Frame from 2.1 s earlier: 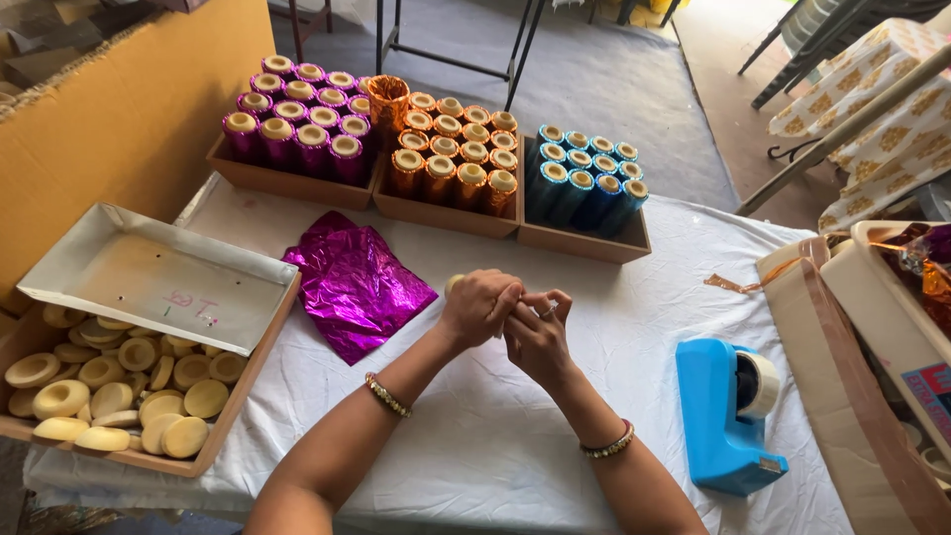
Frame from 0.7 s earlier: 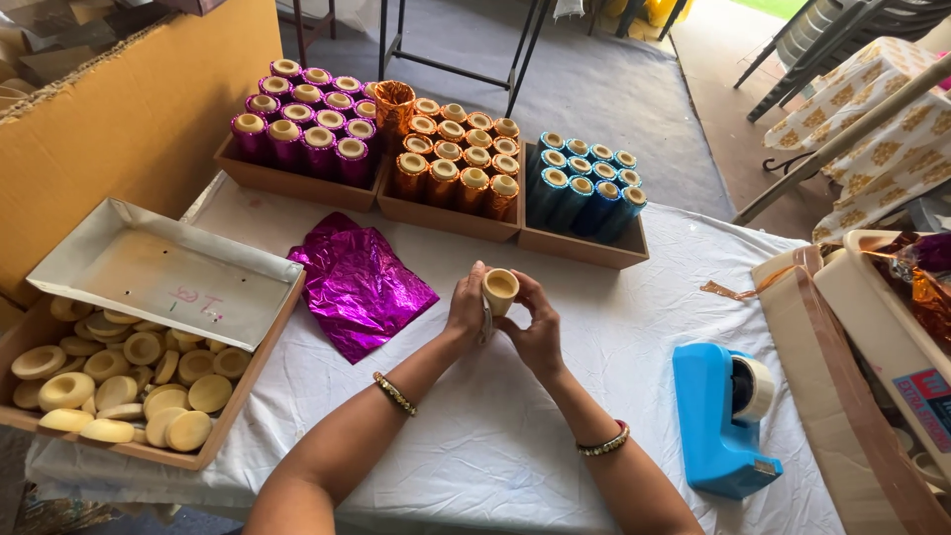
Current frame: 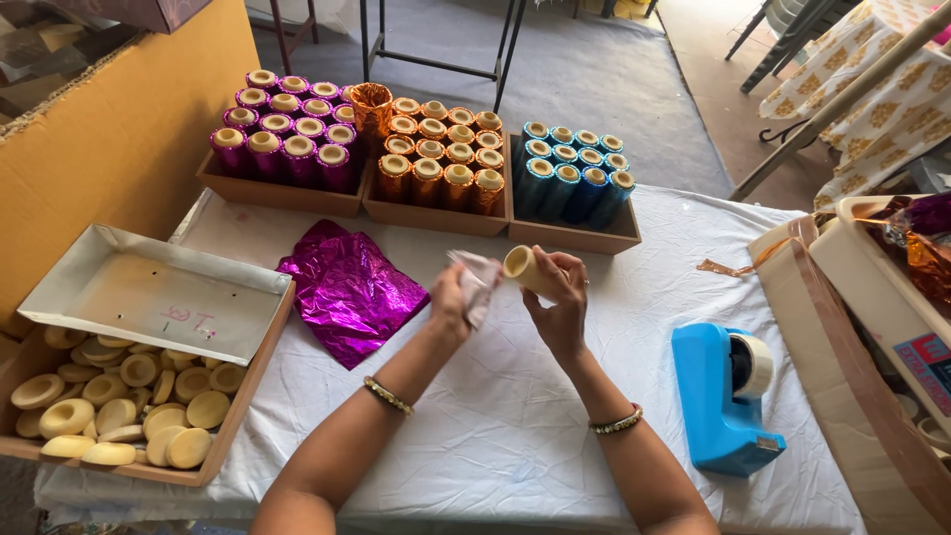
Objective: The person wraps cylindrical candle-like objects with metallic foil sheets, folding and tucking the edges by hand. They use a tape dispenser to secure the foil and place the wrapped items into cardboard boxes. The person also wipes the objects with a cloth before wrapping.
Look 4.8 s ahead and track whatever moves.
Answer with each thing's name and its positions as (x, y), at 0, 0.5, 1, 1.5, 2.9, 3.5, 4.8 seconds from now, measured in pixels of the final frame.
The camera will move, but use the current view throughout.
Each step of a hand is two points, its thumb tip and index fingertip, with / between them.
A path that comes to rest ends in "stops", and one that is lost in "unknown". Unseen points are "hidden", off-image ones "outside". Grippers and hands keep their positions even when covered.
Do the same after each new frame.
cream cylindrical candle: (532, 273) (512, 294) (492, 313) (494, 296) (483, 316) stops
small white wiping cloth: (474, 284) (489, 275) (481, 266) (476, 258) (470, 276) (469, 272) hidden
left hand: (459, 262)/(477, 261) (485, 267)/(480, 256) (462, 250)/(464, 252) (464, 252)/(472, 260) (485, 264)/(484, 262) (481, 259)/(482, 258) (488, 265)/(495, 270)
right hand: (520, 290)/(533, 251) (493, 314)/(502, 267) (477, 320)/(484, 274) (477, 315)/(495, 267) (473, 338)/(490, 277) (477, 330)/(484, 287) (473, 329)/(490, 282)

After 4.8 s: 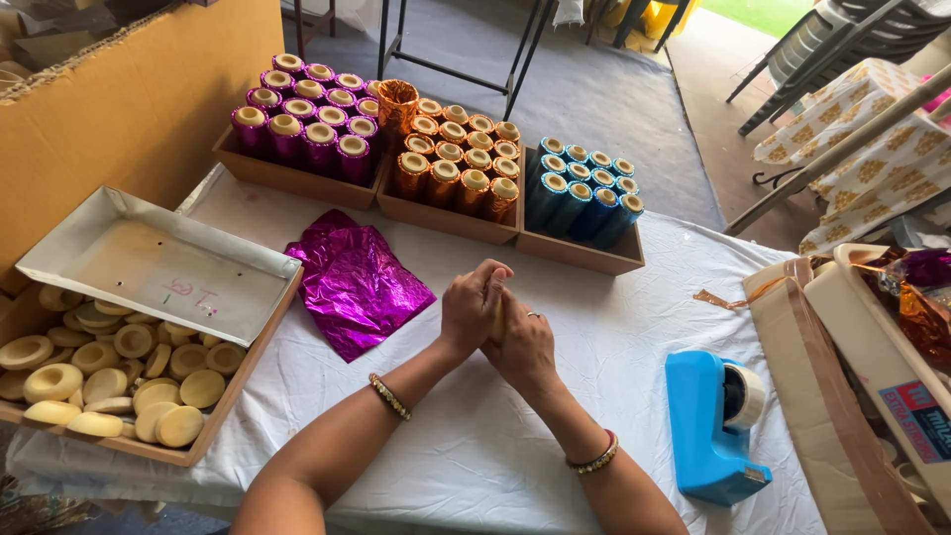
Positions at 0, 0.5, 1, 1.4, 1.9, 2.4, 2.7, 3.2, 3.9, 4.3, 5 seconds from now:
small white wiping cloth: hidden (529, 297) (544, 312) (528, 299) (523, 297) (535, 306) (523, 301) (525, 301) (517, 296) (533, 301) (523, 299)
left hand: (504, 270)/(508, 276) (523, 297)/(531, 277) (535, 318)/(533, 301) (526, 298)/(516, 289) (524, 297)/(515, 292) (531, 308)/(523, 295) (525, 299)/(515, 297) (528, 301)/(517, 295) (522, 294)/(511, 294) (530, 308)/(520, 298) (523, 298)/(516, 295)
right hand: (479, 332)/(501, 287) (509, 322)/(519, 282) (508, 328)/(518, 300) (510, 318)/(523, 290) (517, 320)/(528, 290) (524, 325)/(529, 288) (523, 321)/(532, 293) (524, 325)/(530, 293) (517, 323)/(527, 299) (528, 325)/(528, 289) (523, 317)/(527, 285)

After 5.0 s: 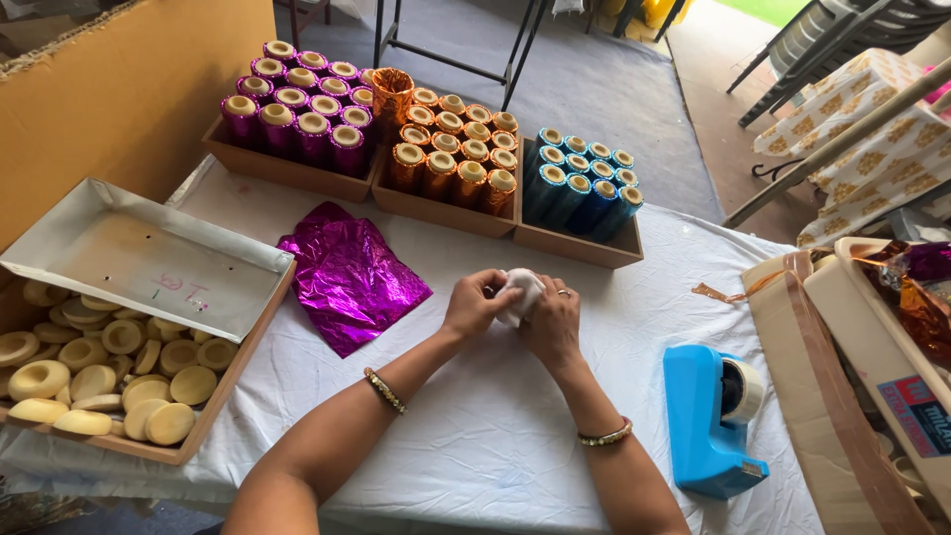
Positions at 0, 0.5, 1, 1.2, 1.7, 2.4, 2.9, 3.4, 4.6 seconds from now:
left hand: (519, 294)/(512, 290) (526, 313)/(519, 298) (529, 314)/(520, 299) (526, 306)/(515, 293) (526, 313)/(517, 299) (527, 309)/(515, 295) (521, 298)/(509, 291) (509, 284)/(500, 289) (510, 285)/(501, 292)
right hand: (519, 312)/(523, 280) (520, 327)/(518, 291) (518, 326)/(516, 294) (519, 324)/(519, 286) (522, 327)/(518, 292) (525, 318)/(521, 286) (508, 317)/(511, 300) (496, 321)/(510, 289) (492, 317)/(512, 296)

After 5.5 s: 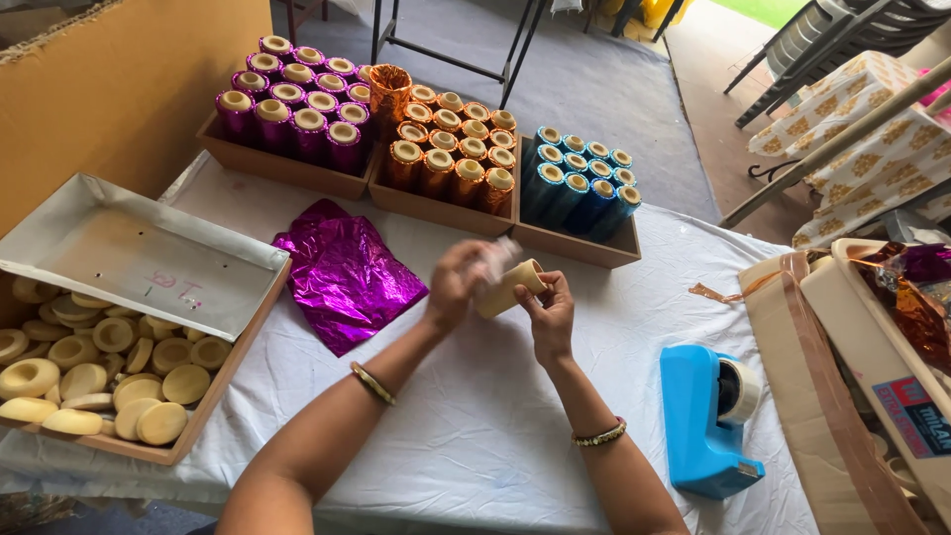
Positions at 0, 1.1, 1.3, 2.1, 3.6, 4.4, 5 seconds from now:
small white wiping cloth: (492, 263) (475, 304) (542, 307) (528, 351) (548, 300) (543, 290) (537, 295)
left hand: (481, 262)/(489, 262) (488, 252)/(506, 263) (536, 305)/(536, 302) (541, 318)/(544, 298) (542, 331)/(557, 307) (536, 302)/(542, 278) (528, 306)/(536, 278)
right hand: (519, 287)/(532, 280) (492, 317)/(516, 281) (489, 332)/(497, 306) (515, 313)/(510, 294) (523, 304)/(525, 285) (494, 313)/(505, 291) (503, 313)/(512, 298)

